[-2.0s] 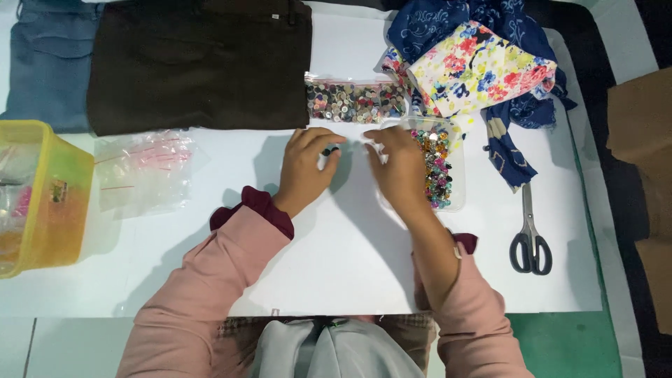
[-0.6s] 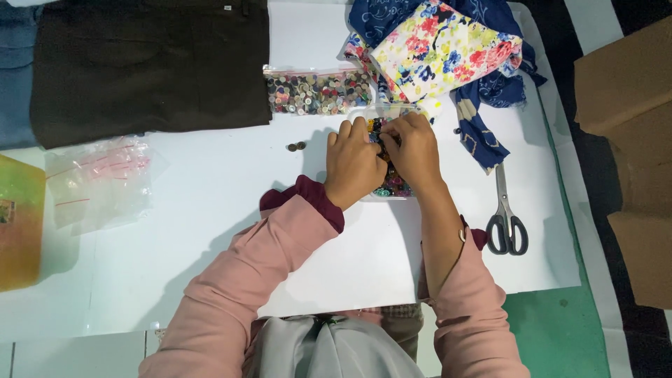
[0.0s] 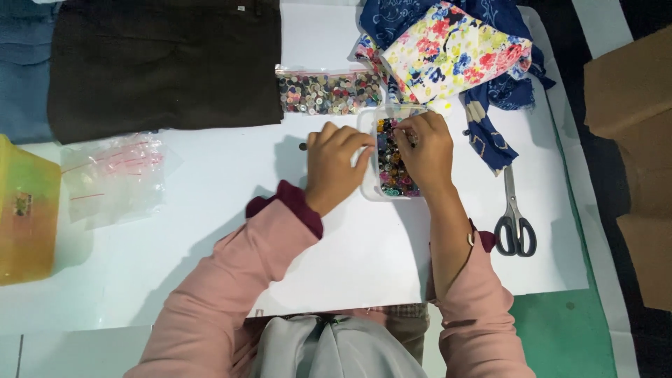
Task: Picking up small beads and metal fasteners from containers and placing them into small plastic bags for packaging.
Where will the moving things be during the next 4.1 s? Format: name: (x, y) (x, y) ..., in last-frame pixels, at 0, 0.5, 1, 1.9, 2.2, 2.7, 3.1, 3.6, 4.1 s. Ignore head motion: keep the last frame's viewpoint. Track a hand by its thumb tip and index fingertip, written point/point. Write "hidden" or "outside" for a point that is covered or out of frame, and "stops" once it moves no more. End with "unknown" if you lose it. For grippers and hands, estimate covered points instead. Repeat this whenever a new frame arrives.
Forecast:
left hand: (373, 150)/(373, 145) (295, 158)/(296, 146) (298, 146)/(299, 137) (382, 162)/(382, 162) (392, 152)/(387, 164) (395, 152)/(383, 159) (396, 145)/(394, 142) stops
right hand: (399, 129)/(401, 127) (317, 158)/(314, 153) (318, 144)/(310, 133) (395, 156)/(394, 147) (407, 162)/(403, 151) (417, 149)/(409, 142) (401, 153)/(401, 145) (405, 148)/(402, 143) (409, 145)/(413, 137)

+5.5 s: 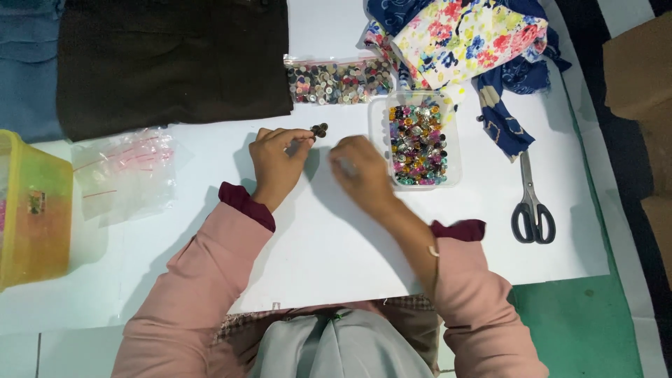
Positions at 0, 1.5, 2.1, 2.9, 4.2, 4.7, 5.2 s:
left hand: (308, 142)/(311, 139) (396, 151)/(402, 141) (400, 136)/(402, 138) (402, 136)/(408, 138) (390, 140)/(396, 134) (295, 145)/(297, 134) (300, 154)/(303, 141)
right hand: (334, 158)/(329, 157) (450, 129)/(451, 122) (421, 144)/(418, 136) (428, 133)/(426, 132) (413, 147)/(412, 142) (375, 147)/(370, 149) (328, 149)/(327, 148)

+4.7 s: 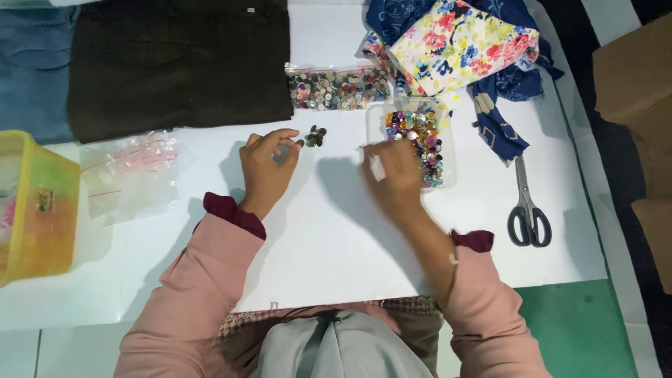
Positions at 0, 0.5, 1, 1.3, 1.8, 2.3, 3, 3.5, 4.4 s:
small clear zip bag: (105, 205) (105, 205) (105, 205) (105, 205) (105, 205) (113, 220) (122, 219) (238, 186) (273, 152)
left hand: (294, 148)/(297, 137) (300, 157)/(302, 145) (294, 154)/(295, 139) (226, 191)/(220, 177) (109, 236)/(67, 208) (116, 235)/(59, 210) (120, 235)/(84, 228) (225, 187)/(223, 189) (279, 150)/(262, 155)
right hand: (371, 150)/(366, 151) (326, 153)/(326, 151) (322, 153)/(323, 151) (261, 202)/(252, 200) (129, 214)/(107, 212) (119, 200)/(112, 203) (127, 189)/(120, 189) (260, 176)/(258, 176) (289, 149)/(284, 146)

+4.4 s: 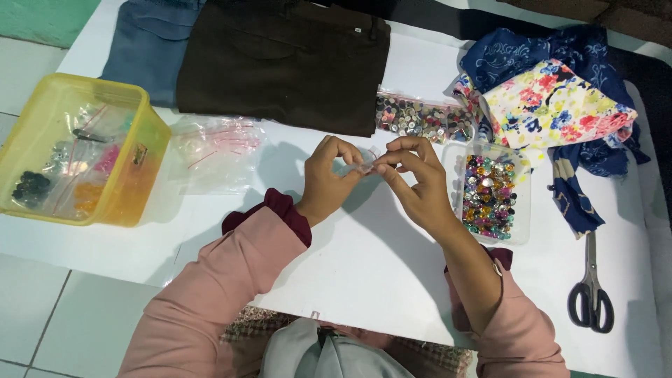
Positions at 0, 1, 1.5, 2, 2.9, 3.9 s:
small clear zip bag: (362, 165) (378, 171) (362, 161) (363, 164) stops
left hand: (363, 164)/(350, 166) (391, 185)/(390, 153) (373, 164)/(367, 142) (377, 169)/(373, 146) stops
right hand: (381, 167)/(377, 162) (386, 172)/(382, 162) (397, 168)/(389, 160) (388, 180)/(386, 173) (398, 158)/(397, 155) (400, 168)/(396, 158)

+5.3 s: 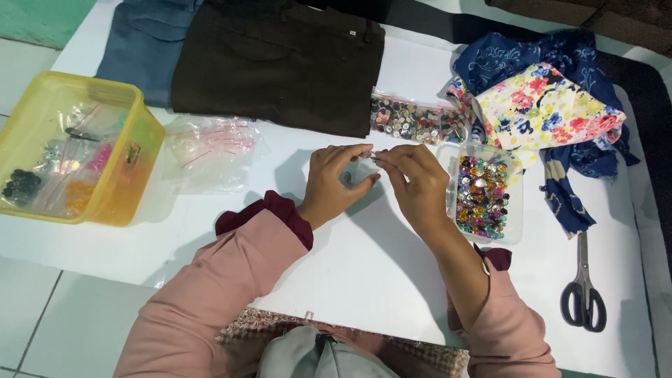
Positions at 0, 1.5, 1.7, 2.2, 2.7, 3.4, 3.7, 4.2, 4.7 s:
small clear zip bag: (359, 170) (359, 163) (364, 166) (365, 170) (366, 168) (363, 167) (363, 167) (358, 167) (345, 171)
bunch of dark round beads: hidden (352, 169) (356, 171) (359, 173) (358, 174) (355, 173) (356, 174) (351, 174) (347, 186)
left hand: (375, 176)/(372, 147) (371, 171)/(366, 137) (374, 175)/(372, 140) (374, 179)/(376, 144) (377, 178)/(374, 144) (377, 175)/(372, 140) (376, 177)/(371, 141) (371, 175)/(371, 142) (339, 157)/(340, 155)
right hand: (382, 157)/(378, 155) (389, 154)/(388, 150) (383, 159)/(385, 151) (378, 161)/(381, 154) (392, 164)/(385, 145) (396, 150)/(390, 142) (381, 157)/(374, 150) (372, 173)/(373, 166) (333, 193)/(339, 164)

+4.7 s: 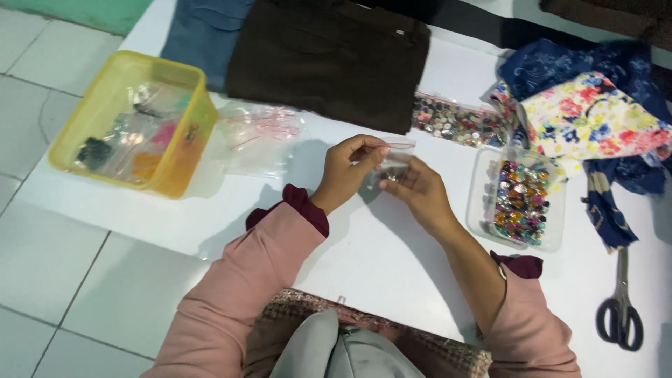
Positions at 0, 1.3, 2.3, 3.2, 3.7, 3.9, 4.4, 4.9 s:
small clear zip bag: (391, 163) (118, 136) hidden hidden hidden hidden hidden hidden
left hand: (387, 149)/(387, 147) (96, 125)/(99, 131) (159, 109)/(177, 113) (519, 190)/(509, 195) (533, 184)/(518, 191) (527, 187)/(516, 191) (519, 189)/(518, 189) (531, 184)/(533, 182)
right hand: (377, 183)/(384, 157) (144, 139)/(124, 137) (260, 136)/(244, 135) (549, 200)/(539, 188) (532, 197)/(533, 186) (533, 194)/(534, 187) (533, 193)/(535, 187) (541, 188)/(546, 184)

